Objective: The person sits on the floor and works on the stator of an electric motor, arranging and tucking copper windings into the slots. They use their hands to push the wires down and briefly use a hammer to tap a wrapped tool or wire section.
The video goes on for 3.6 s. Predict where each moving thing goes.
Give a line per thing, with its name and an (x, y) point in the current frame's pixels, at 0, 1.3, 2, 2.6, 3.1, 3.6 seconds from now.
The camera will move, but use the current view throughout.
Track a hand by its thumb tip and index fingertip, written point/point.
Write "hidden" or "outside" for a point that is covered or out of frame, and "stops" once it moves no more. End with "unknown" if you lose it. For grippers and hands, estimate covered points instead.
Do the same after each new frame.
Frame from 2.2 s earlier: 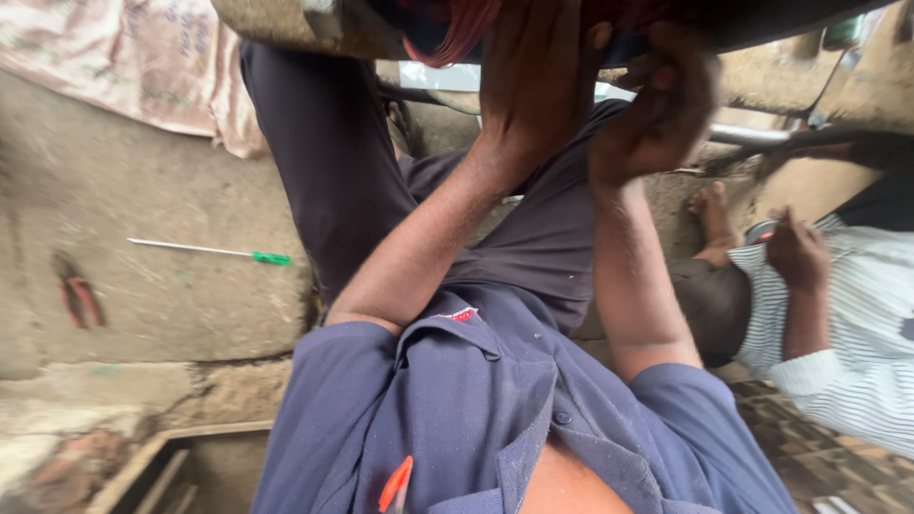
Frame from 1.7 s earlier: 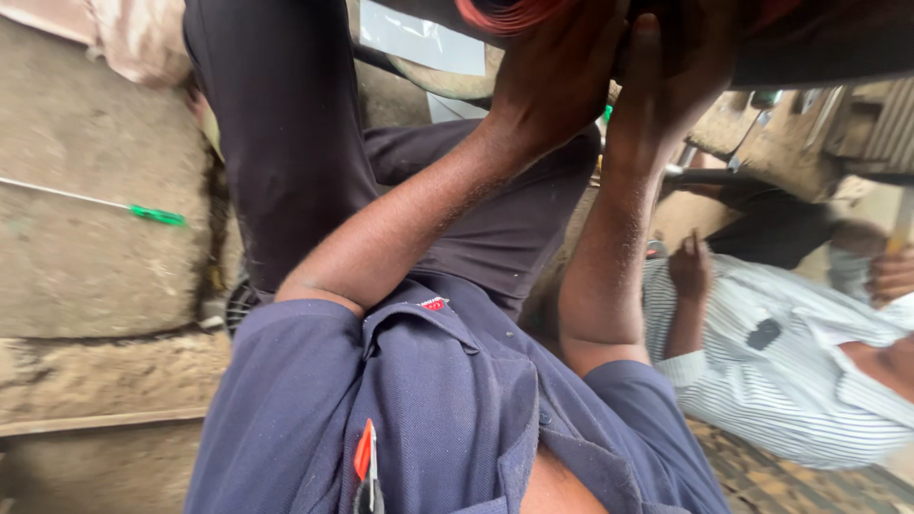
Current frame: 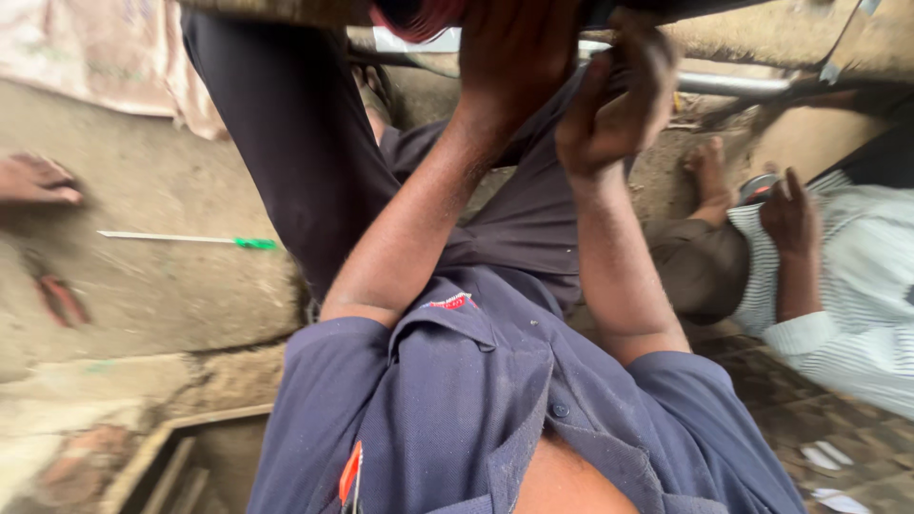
copper wire coil bundle: (428, 17) outside outside outside stops
left hand: (571, 9)/outside outside (533, 21)/outside outside (588, 5)/outside (599, 8)/outside
right hand: (609, 55)/(630, 28) (628, 90)/(635, 71) outside outside (593, 1)/outside outside

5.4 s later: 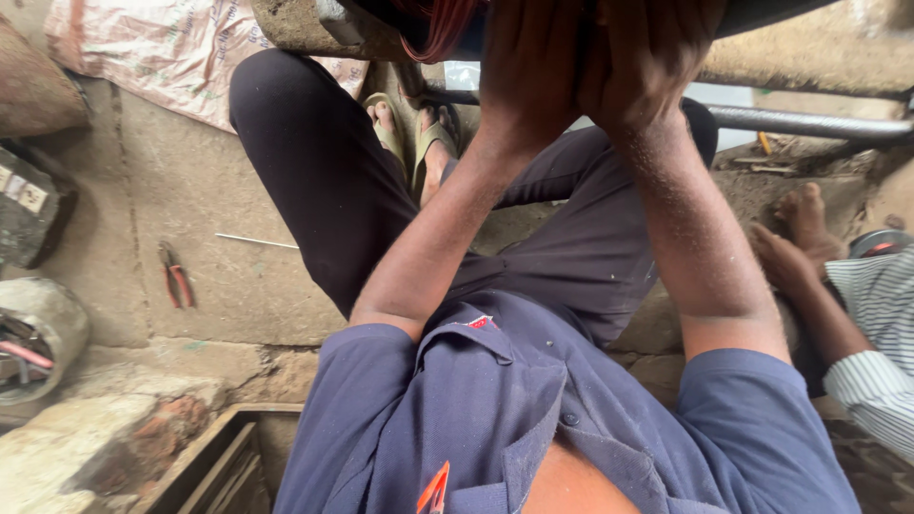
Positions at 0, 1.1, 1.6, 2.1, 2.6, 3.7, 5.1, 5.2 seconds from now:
copper wire coil bundle: (446, 29) (475, 24) (479, 22) (482, 24) (487, 23) (499, 17) outside outside
left hand: (592, 38)/outside (586, 13)/outside (591, 9)/outside (585, 9)/outside (578, 4)/outside (590, 1)/outside stops
right hand: (611, 18)/outside (590, 29)/outside (591, 25)/outside (593, 24)/outside (583, 28)/outside (577, 31)/outside (596, 24)/outside (595, 25)/outside

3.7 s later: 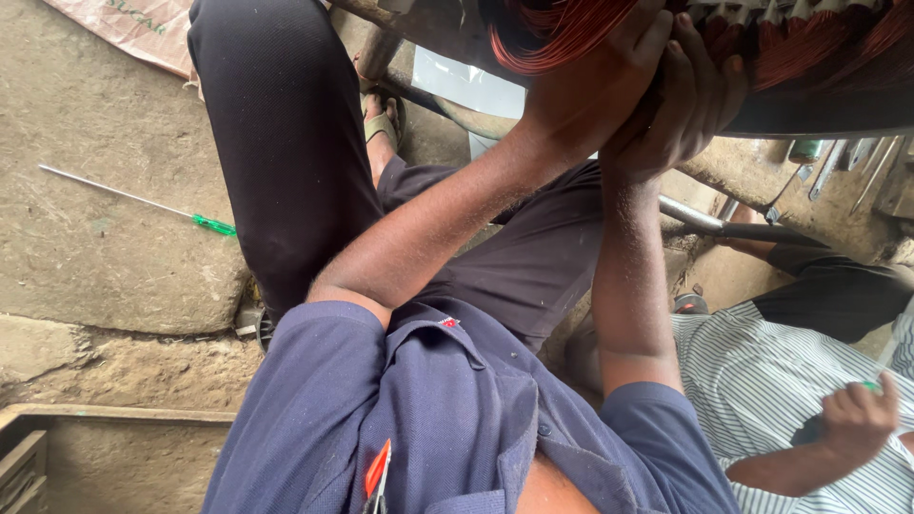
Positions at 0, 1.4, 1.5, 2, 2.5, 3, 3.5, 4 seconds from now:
copper wire coil bundle: (568, 31) (586, 11) (585, 14) (581, 29) (567, 39) (562, 43) (561, 48) (567, 48)
left hand: (644, 52)/(660, 8) (652, 53)/(668, 18) (651, 53)/(667, 18) (651, 66)/(670, 13) (663, 65)/(672, 23) (654, 66)/(661, 45) (635, 69)/(665, 31) (642, 71)/(668, 35)
right hand: (649, 72)/(668, 43) (666, 72)/(674, 49) (665, 73)/(673, 50) (684, 98)/(697, 61) (697, 96)/(737, 54) (699, 104)/(760, 84) (713, 89)/(776, 58) (706, 93)/(770, 61)

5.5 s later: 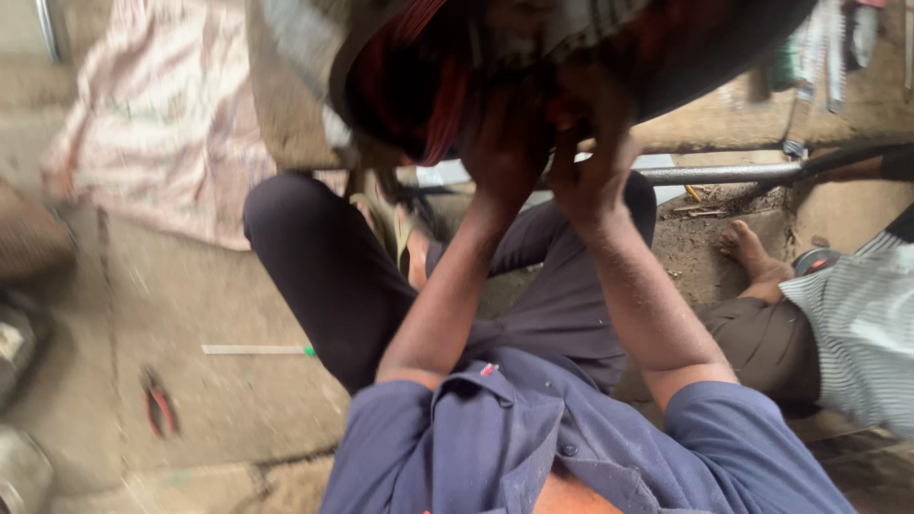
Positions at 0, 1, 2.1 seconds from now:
copper wire coil bundle: (446, 100) (463, 116) (445, 146)
left hand: (541, 103)/(533, 81) (544, 115)/(533, 83) (553, 127)/(538, 114)
right hand: (568, 113)/(590, 76) (553, 100)/(564, 67) (559, 115)/(566, 92)

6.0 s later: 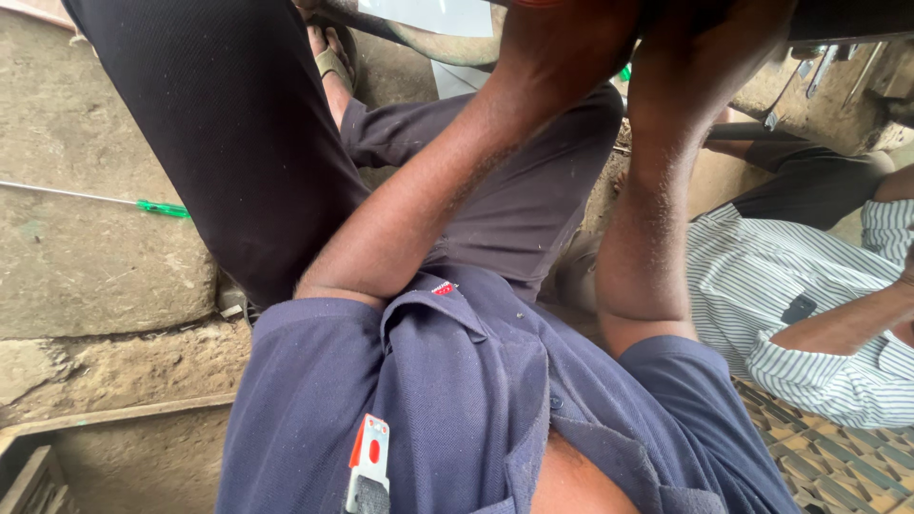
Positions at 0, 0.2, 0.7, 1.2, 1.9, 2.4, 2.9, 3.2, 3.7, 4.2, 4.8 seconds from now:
copper wire coil bundle: (540, 3) (542, 3) (567, 1) outside outside outside outside outside outside outside outside
right hand: outside outside outside outside (724, 3)/outside (692, 11)/outside (682, 6)/outside (681, 5)/outside (714, 7)/outside outside (676, 1)/outside

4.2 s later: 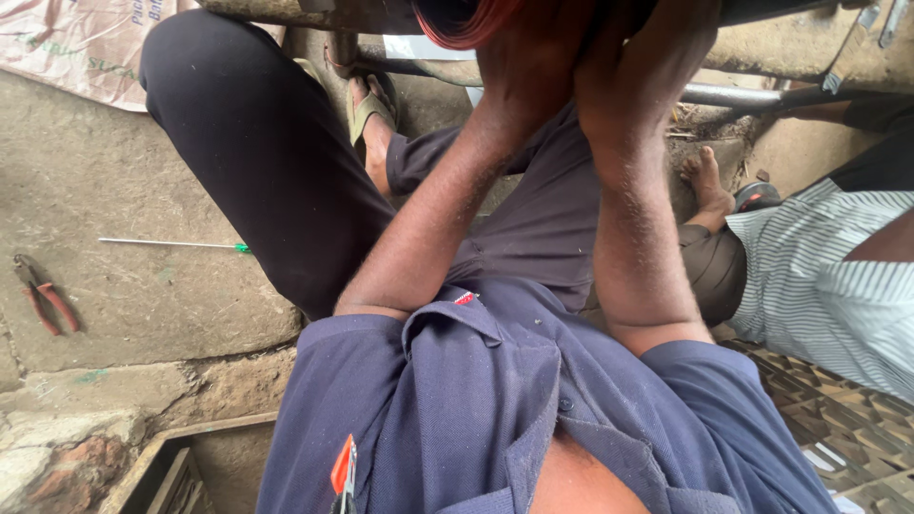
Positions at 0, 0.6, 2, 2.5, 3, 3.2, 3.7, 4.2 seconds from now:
copper wire coil bundle: (478, 21) (491, 14) outside outside (463, 6) outside outside outside
left hand: (595, 17)/outside (592, 28)/outside (698, 103)/outside (555, 48)/(559, 23) (551, 12)/outside (558, 19)/outside (574, 19)/outside (598, 27)/outside
right hand: outside (615, 6)/outside (614, 33)/outside (606, 41)/(617, 12) unknown

